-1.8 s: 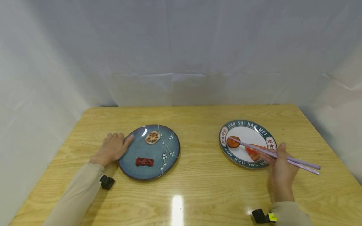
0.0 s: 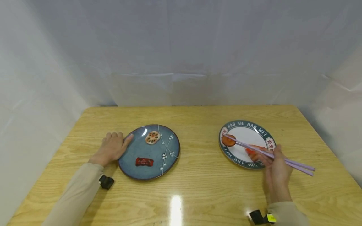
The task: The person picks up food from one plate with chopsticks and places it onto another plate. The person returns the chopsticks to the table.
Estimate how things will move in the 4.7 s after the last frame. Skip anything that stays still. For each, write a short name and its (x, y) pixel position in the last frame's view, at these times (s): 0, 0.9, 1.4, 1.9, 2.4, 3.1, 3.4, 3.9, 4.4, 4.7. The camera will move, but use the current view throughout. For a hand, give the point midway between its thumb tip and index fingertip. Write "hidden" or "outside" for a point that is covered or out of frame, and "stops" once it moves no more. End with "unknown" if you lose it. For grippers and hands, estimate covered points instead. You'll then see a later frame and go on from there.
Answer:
pair of lilac chopsticks: (270, 154) (236, 148) (225, 147) (217, 147) (209, 147) (201, 148) (197, 149) (183, 156) (159, 171) (152, 175)
round reddish-brown food piece: (228, 141) (199, 140) (189, 142) (182, 143) (174, 145) (169, 146) (168, 146) (164, 143) (147, 150) (143, 153)
right hand: (267, 143) (236, 137) (223, 137) (216, 138) (207, 138) (197, 138) (192, 139) (173, 149) (146, 168) (139, 174)

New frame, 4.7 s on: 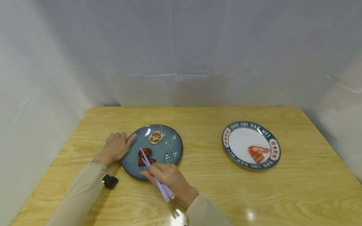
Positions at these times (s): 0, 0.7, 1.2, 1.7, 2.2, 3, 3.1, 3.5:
pair of lilac chopsticks: (155, 175) (153, 172) (164, 166) (181, 154) (193, 146) (220, 138) (222, 137) (240, 135)
right hand: (142, 174) (141, 168) (151, 161) (166, 148) (179, 140) (203, 131) (207, 131) (226, 128)

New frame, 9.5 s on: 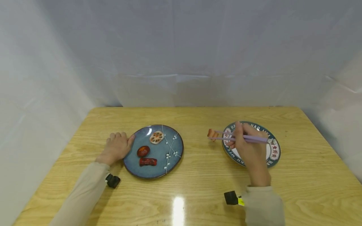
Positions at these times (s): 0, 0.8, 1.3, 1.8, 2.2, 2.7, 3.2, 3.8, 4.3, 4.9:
pair of lilac chopsticks: (242, 137) (219, 140) (207, 143) (200, 143) (197, 139) (196, 138) (194, 137) (189, 137) stops
striped pork belly piece: (213, 134) (188, 137) (177, 139) (174, 141) (173, 138) (172, 136) stops
right hand: (226, 129) (205, 132) (193, 135) (188, 136) (186, 133) (185, 131) (183, 131) (179, 132) (175, 133) (174, 133)

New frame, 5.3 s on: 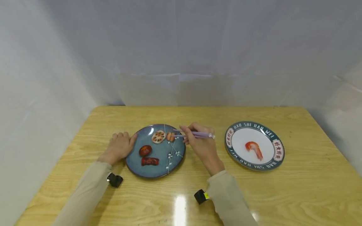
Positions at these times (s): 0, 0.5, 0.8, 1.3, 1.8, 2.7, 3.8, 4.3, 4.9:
pair of lilac chopsticks: (193, 134) (195, 135) (200, 136) (214, 134) (220, 134) (264, 143) (287, 168) (300, 172) (299, 171)
right hand: (178, 131) (180, 131) (184, 131) (198, 127) (204, 127) (245, 133) (271, 155) (289, 154) (291, 156)

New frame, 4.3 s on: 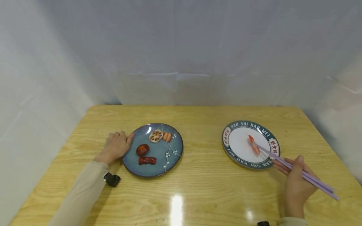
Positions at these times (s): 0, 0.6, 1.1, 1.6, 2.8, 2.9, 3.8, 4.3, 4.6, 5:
pair of lilac chopsticks: (295, 170) (295, 169) (293, 169) (292, 168) (293, 169) (293, 169) (289, 167) (282, 166) (278, 165) (274, 164)
orange shrimp: (253, 144) (249, 140) (247, 138) (246, 138) (246, 137) (246, 137) (243, 138) (236, 137) (233, 138) (229, 138)
right hand: (285, 152) (287, 154) (285, 155) (284, 156) (284, 156) (285, 156) (281, 155) (275, 153) (272, 152) (267, 152)

